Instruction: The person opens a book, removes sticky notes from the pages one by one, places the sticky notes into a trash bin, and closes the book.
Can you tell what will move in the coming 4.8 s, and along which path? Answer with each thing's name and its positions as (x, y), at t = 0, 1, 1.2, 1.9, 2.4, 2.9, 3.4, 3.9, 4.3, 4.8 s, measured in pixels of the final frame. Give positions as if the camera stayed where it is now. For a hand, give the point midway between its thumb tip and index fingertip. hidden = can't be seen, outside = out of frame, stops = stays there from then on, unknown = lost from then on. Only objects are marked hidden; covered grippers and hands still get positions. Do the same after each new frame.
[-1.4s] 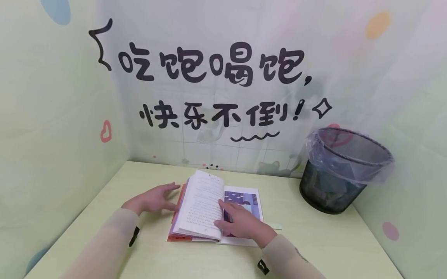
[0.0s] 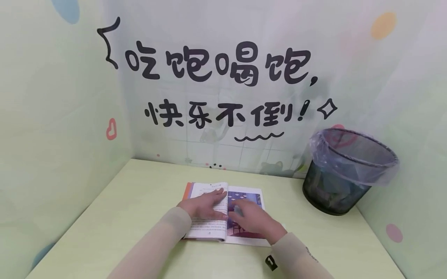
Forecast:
blue square sticky note: (239, 210) (244, 214) (245, 214) (245, 214) (254, 194) (286, 161) (325, 139) (354, 141) hidden hidden
right hand: (224, 208) (246, 208) (247, 207) (250, 209) (260, 195) (295, 162) (336, 142) (365, 147) (356, 148) (306, 168)

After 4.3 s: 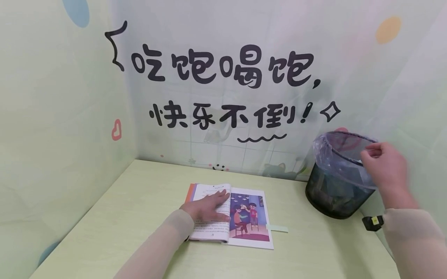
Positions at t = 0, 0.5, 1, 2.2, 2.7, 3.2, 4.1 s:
pale green sticky tab: (278, 228) (278, 228) (278, 228) (276, 226) (276, 220) (288, 201) (345, 147)
right hand: (359, 150) (309, 169) (278, 210) (272, 227) (275, 223) (288, 206) (344, 154)

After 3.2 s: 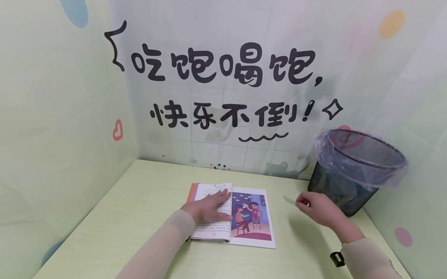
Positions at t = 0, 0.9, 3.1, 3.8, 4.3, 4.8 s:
pale green sticky tab: (291, 201) (348, 146) hidden hidden hidden hidden
right hand: (290, 206) (347, 153) (303, 198) (288, 201) (275, 206) (265, 211)

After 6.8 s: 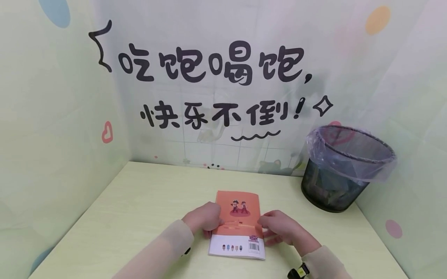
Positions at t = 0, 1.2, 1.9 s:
orange illustrated book: (237, 223) (276, 214) (255, 223)
left hand: (215, 223) (205, 205) (207, 206)
right hand: (252, 220) (271, 196) (234, 204)

